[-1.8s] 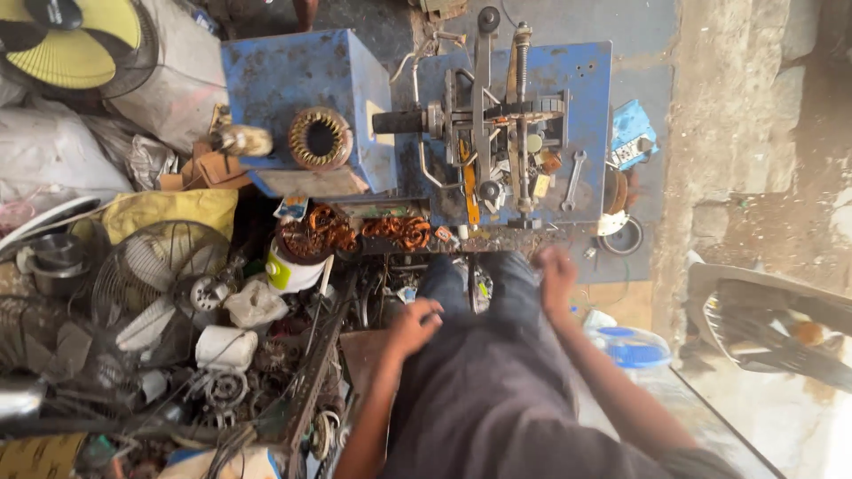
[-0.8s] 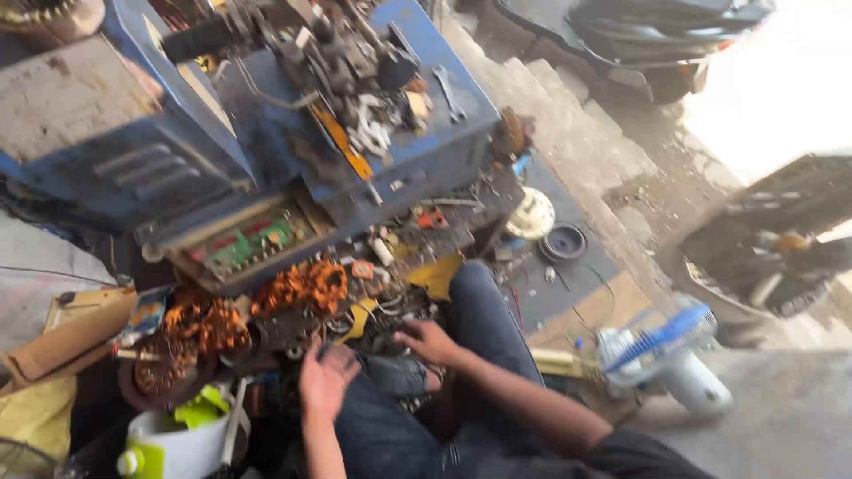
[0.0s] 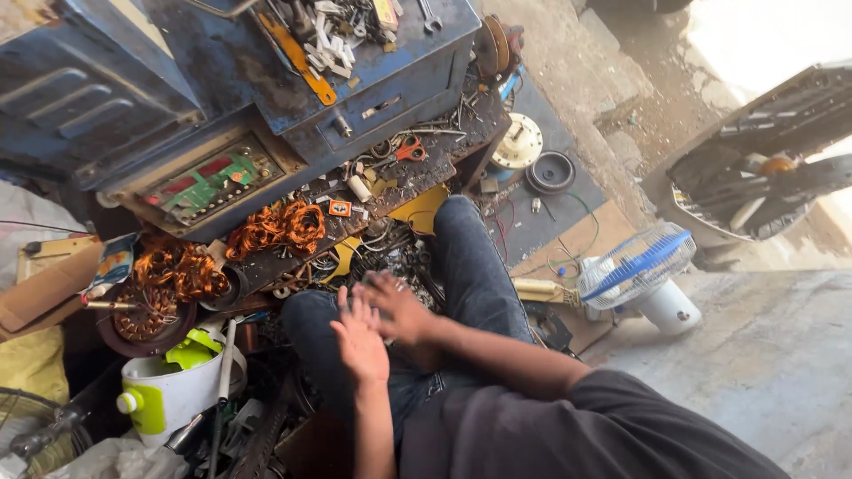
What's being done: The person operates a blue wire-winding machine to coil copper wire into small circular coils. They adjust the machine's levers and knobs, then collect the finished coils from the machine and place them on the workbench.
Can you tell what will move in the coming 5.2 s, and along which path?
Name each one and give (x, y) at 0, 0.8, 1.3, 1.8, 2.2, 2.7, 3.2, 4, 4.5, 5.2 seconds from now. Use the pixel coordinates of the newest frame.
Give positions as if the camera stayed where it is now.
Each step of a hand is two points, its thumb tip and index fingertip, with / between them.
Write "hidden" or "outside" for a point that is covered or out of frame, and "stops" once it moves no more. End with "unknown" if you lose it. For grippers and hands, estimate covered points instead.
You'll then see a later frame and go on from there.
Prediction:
left hand: (329, 330)/(344, 297) (297, 358)/(320, 323) (297, 355)/(320, 322) (299, 352)/(322, 320) (301, 351)/(322, 320) (301, 353)/(320, 323) (301, 351)/(319, 321) (302, 355)/(317, 322) (292, 370)/(306, 338) (289, 371)/(302, 339)
right hand: (368, 330)/(359, 285) (369, 297)/(367, 278) (368, 297)/(369, 283) (370, 300)/(371, 289) (370, 301)/(371, 289) (369, 304)/(369, 294) (369, 302)/(368, 291) (368, 301)/(364, 288) (349, 254)/(346, 248) (272, 212)/(271, 217)

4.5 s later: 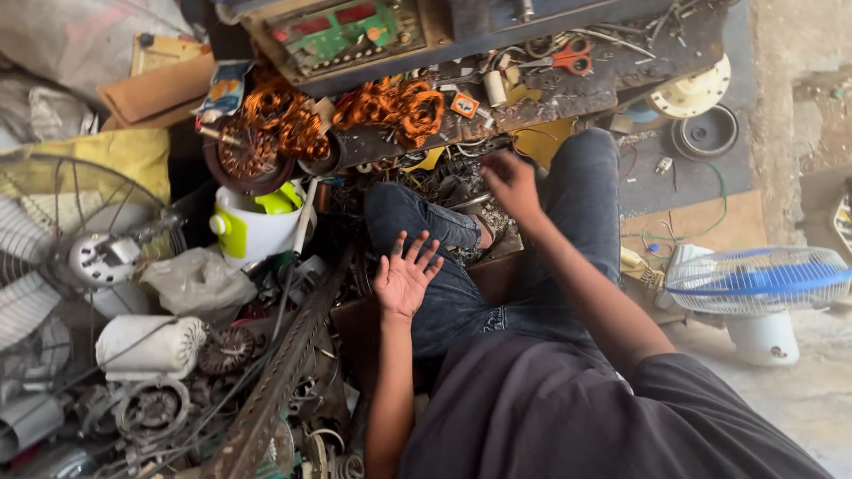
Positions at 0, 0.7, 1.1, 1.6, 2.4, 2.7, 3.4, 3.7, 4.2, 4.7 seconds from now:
large copper wire coil: (421, 109) (421, 109) (421, 109) (421, 109) (436, 95) (468, 95) (502, 129) (508, 145) (493, 99) (470, 32)
small copper wire coil: hidden (409, 136) (409, 136) (409, 136) (409, 136) (409, 136) (462, 128) (451, 127) (480, 177) (462, 116)
left hand: (382, 257)/(405, 233) (380, 256)/(402, 232) (380, 255)/(402, 233) (381, 255)/(403, 233) (383, 253)/(406, 235) (383, 251)/(406, 234) (452, 133)/(464, 128) (447, 138)/(453, 133) (452, 144)/(452, 130) (431, 87)/(420, 69)
right hand: (482, 171)/(482, 164) (438, 90)/(432, 95) (444, 121)/(442, 131) (432, 172)/(436, 164) (435, 126)/(438, 119) (470, 131)/(472, 121) (526, 163)/(521, 158) (533, 170)/(525, 163) (512, 124)/(508, 120) (488, 51)/(487, 48)

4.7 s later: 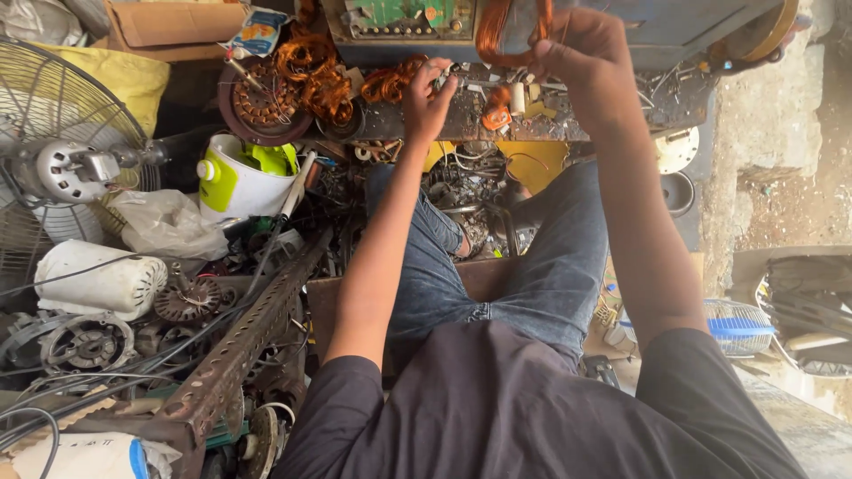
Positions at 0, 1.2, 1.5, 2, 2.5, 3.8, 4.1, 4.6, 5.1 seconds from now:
large copper wire coil: (513, 29) (526, 94) stops
small copper wire coil: (497, 109) (483, 95) stops
left hand: (455, 79)/(447, 59) (416, 242)/(416, 237) (426, 259)/(427, 254) (423, 288)/(419, 279) (398, 292)/(393, 275) (460, 242)/(458, 227) (483, 226)/(478, 211) (478, 180)/(474, 168) (478, 175)/(481, 158)
right hand: (538, 48)/(538, 45) (510, 191)/(529, 164) (499, 214)/(500, 201) (508, 209)/(510, 200) (596, 175)/(584, 182) (634, 173)/(607, 192) (528, 179)/(530, 177) (513, 201)/(509, 201) (512, 203)/(502, 196)

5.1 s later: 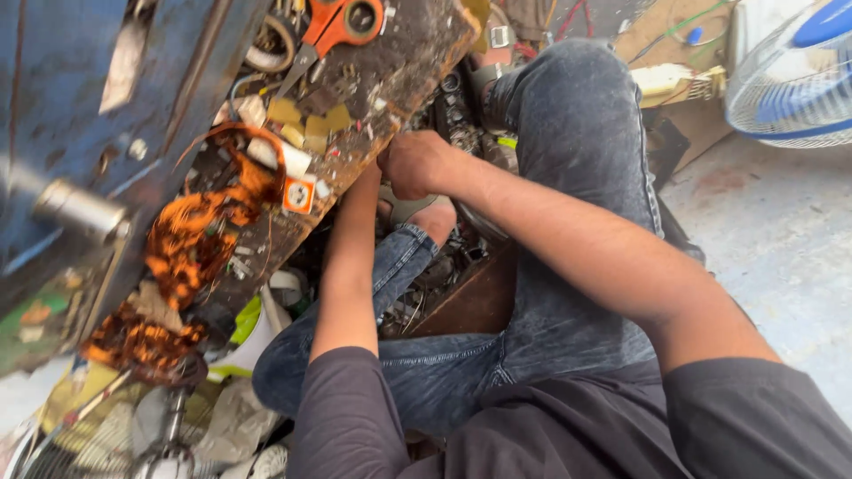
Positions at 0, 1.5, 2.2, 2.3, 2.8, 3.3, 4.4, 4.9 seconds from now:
yellow plastic sheet: hidden hidden hidden hidden (299, 237) (248, 288) (258, 299) (267, 290)
white wire piece: hidden hidden hidden hidden (398, 98) (398, 98) hidden (284, 243)
left hand: (384, 121)/(370, 102) (374, 167)/(363, 145) (391, 117)/(387, 98) (383, 118)/(379, 100) (275, 265)/(272, 256) (238, 291)/(239, 290) (378, 125)/(367, 120) (278, 253)/(271, 249)
right hand: (403, 181)/(392, 175) (402, 151)/(407, 137) (421, 184)/(413, 177) (421, 183)/(413, 177) (408, 166)/(411, 156) (408, 140)/(406, 125) (394, 133)/(389, 119) unknown

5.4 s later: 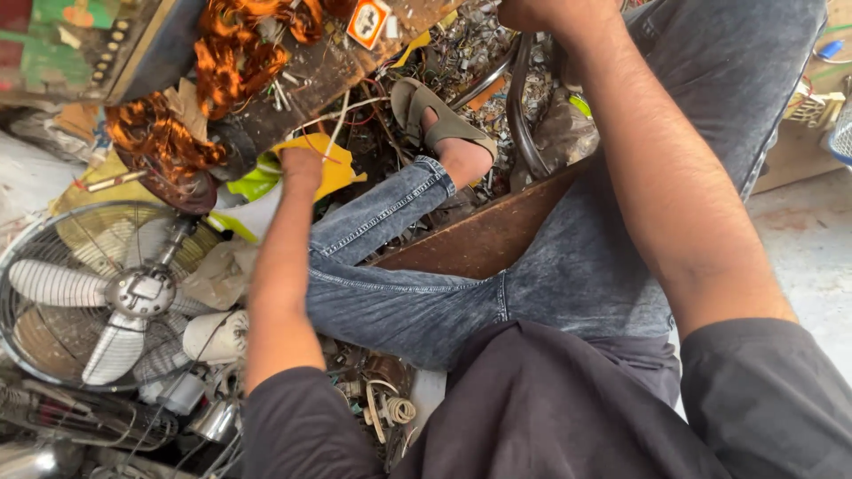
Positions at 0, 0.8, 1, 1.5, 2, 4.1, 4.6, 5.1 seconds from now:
yellow plastic sheet: (328, 162) (299, 165) stops
white wire piece: (338, 122) (302, 160) (302, 160) (302, 160) (302, 160) (302, 160) hidden hidden
left hand: (316, 164)/(312, 166) (516, 21)/outside outside (471, 16)/outside (519, 42)/(527, 15) (344, 215)/(345, 226) (458, 154)/(457, 143) (479, 142)/(483, 116)

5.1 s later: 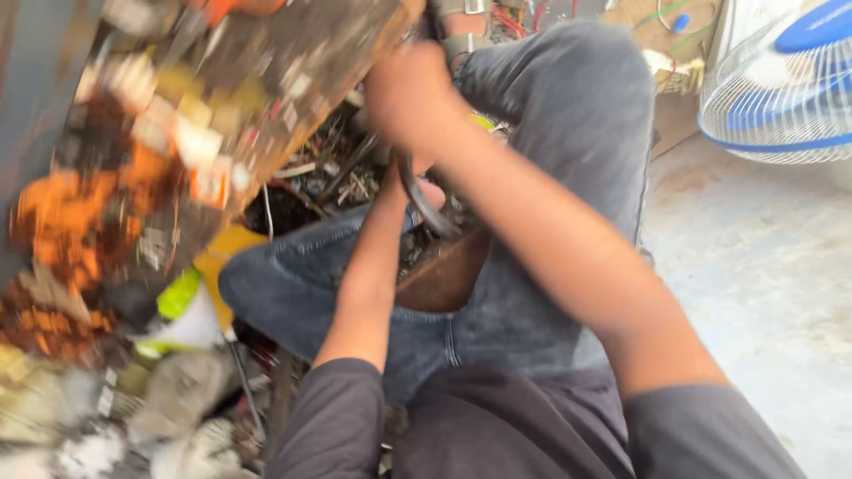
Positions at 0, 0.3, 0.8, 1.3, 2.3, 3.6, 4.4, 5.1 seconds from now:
small cream plastic stick: hidden hidden hidden (391, 188) (421, 217) (335, 338) outside outside
left hand: (434, 147)/(432, 120) (429, 146)/(425, 122) (417, 140)/(415, 122) (370, 242)/(353, 268) (372, 371)/(304, 411) (353, 331)/(330, 304) (405, 263)/(417, 237) (415, 250)/(429, 231)
right hand: (387, 108)/(392, 102) (348, 181)/(352, 191) (356, 110)/(359, 110) (371, 61)/(363, 46) (369, 341)/(350, 332) outside outside/(277, 476) outside

